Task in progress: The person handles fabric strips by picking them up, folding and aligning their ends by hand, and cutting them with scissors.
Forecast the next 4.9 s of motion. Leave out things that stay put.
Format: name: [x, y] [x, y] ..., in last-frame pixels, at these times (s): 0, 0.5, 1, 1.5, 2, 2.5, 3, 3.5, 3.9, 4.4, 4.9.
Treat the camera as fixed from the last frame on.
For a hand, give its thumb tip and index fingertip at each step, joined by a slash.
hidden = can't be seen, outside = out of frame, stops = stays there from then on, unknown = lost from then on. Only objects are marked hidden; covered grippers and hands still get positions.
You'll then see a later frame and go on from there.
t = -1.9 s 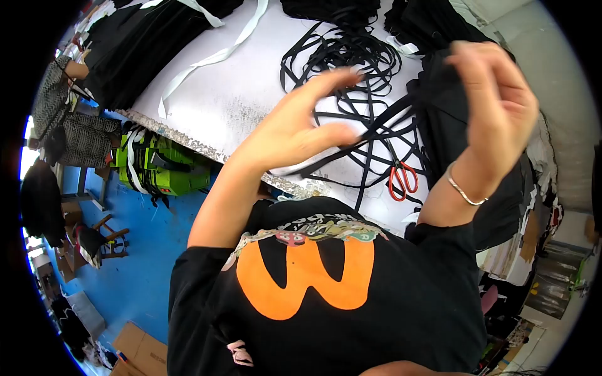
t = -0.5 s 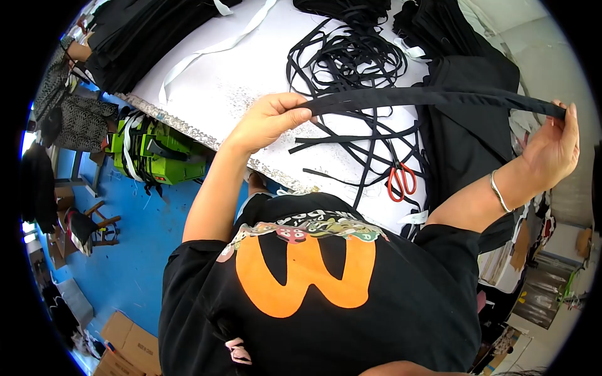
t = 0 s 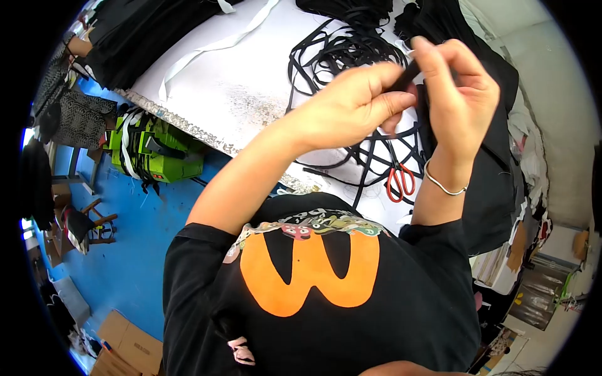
bunch of black fabric strips: [404, 79] [440, 94] [448, 96] [453, 109] [456, 119] [464, 127] [463, 141] [491, 147] [493, 158] [498, 160] [489, 144]
left hand: [408, 101]/[408, 98] [345, 130]/[346, 143] [338, 117]/[340, 123] [343, 124]/[346, 132] [344, 135]/[343, 136] [352, 150]/[350, 153] [358, 164]/[362, 160] [358, 172]/[378, 162] [365, 183]/[386, 176] [367, 181]/[364, 194] [363, 161]/[367, 164]
right hand: [425, 45]/[429, 60] [550, 72]/[546, 73] [568, 103]/[564, 100] [574, 111]/[570, 108] [577, 118]/[573, 115] [580, 121]/[576, 121] [580, 127]/[577, 127] [590, 138]/[585, 130] [588, 142]/[582, 136] [592, 144]/[586, 138] [592, 150]/[580, 164]

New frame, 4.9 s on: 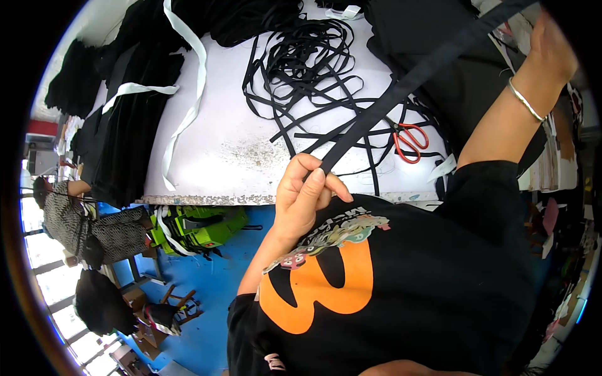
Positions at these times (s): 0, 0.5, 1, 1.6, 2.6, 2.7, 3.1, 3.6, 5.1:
bunch of black fabric strips: [421, 72] [430, 81] [427, 88] [406, 71] [379, 50] [378, 52] [366, 72] [338, 135] [368, 96]
left hand: [317, 170]/[325, 169] [322, 167]/[328, 163] [333, 178]/[339, 187] [324, 154]/[324, 132] [305, 139]/[317, 151] [297, 143]/[310, 153] [275, 149]/[285, 162] [337, 152]/[337, 142] [347, 142]/[350, 161]

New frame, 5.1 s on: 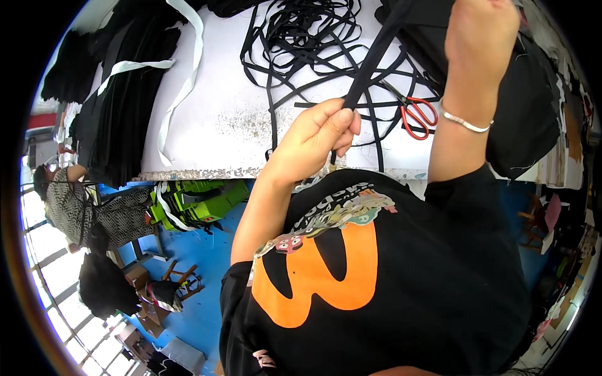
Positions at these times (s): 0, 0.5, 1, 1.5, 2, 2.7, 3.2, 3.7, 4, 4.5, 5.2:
bunch of black fabric strips: [374, 56] [368, 67] [372, 50] [335, 87] [291, 122] [309, 131] [305, 132] [306, 133] [310, 130] [301, 129] [293, 139]
left hand: [350, 110]/[353, 132] [319, 136]/[326, 149] [289, 125]/[293, 125] [227, 131]/[229, 127] [269, 147]/[278, 125] [283, 132]/[303, 133] [290, 142]/[300, 143] [289, 144]/[299, 136] [296, 138]/[298, 132] [287, 139]/[287, 131] [295, 149]/[287, 136]

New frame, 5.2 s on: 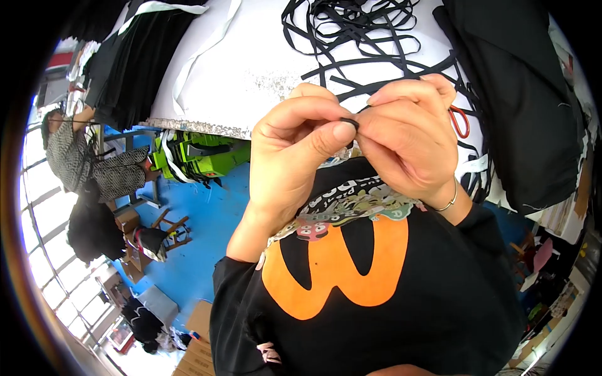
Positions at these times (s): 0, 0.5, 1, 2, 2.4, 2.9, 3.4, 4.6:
bunch of black fabric strips: [350, 124] [319, 89] [346, 87] [346, 92] [348, 93] [350, 93] [362, 86] [292, 74]
red-handled scissors: [456, 118] [456, 118] [451, 111] [462, 126] [435, 132] [435, 128] [446, 129] [446, 102]
left hand: [350, 135]/[346, 118] [234, 72]/[246, 60] [249, 91]/[255, 90] [247, 93]/[251, 91] [247, 95]/[250, 94] [247, 95]/[250, 93] [250, 98]/[254, 97] [216, 75]/[217, 62]
right hand: [364, 133]/[365, 125] [376, 129]/[382, 124] [449, 102]/[454, 104] [467, 122]/[450, 142] [451, 120]/[426, 144] [452, 116]/[425, 139] [467, 132]/[432, 132] [453, 104]/[463, 89]

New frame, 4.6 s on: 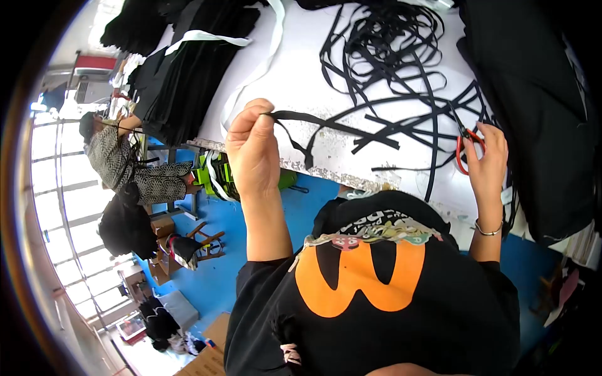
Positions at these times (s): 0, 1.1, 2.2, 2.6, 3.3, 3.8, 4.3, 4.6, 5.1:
bunch of black fabric strips: [325, 123] [308, 147] [342, 84] [325, 106] [384, 44] [351, 21] [336, 46] [354, 36] [370, 73]
red-handled scissors: [466, 139] hidden [452, 148] stops
left hand: [264, 120]/[264, 110] [301, 125]/[290, 109] [337, 77]/[325, 57] [329, 81]/[319, 62] [355, 110]/[355, 95] [305, 112]/[298, 102] [313, 105]/[328, 87] [312, 106]/[320, 96] [349, 95]/[372, 89]
right hand: [470, 141]/[479, 125] [322, 118]/[314, 112] [373, 70]/[356, 46] [343, 96]/[329, 64] outside unknown

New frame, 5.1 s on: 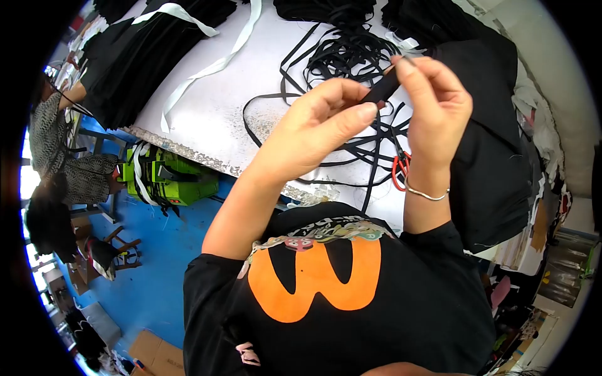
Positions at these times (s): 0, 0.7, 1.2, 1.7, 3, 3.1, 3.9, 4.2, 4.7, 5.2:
bunch of black fabric strips: [381, 89] [382, 103] [382, 109] [373, 108] [396, 124] [397, 127] [395, 135] [398, 151] [386, 133] [381, 151]
red-handled scissors: [401, 164] [401, 164] [401, 164] hidden [407, 181] [407, 181] [400, 185] [427, 157] [466, 127] [486, 160]
left hand: [364, 102]/[371, 103] [379, 108]/[379, 107] [378, 110]/[378, 108] [364, 104]/[368, 101] [387, 124]/[388, 119] [388, 126]/[389, 122] [390, 134]/[391, 132] [394, 147]/[396, 122] [318, 136]/[323, 137] [299, 155]/[300, 150]
right hand: [406, 64]/[405, 58] [388, 109]/[386, 102] [392, 119]/[390, 105] [405, 147]/[408, 139] [430, 202]/[393, 190] [431, 202]/[391, 190] [395, 194]/[398, 199] [403, 165]/[410, 168] [438, 118]/[443, 135] [462, 144]/[462, 156]

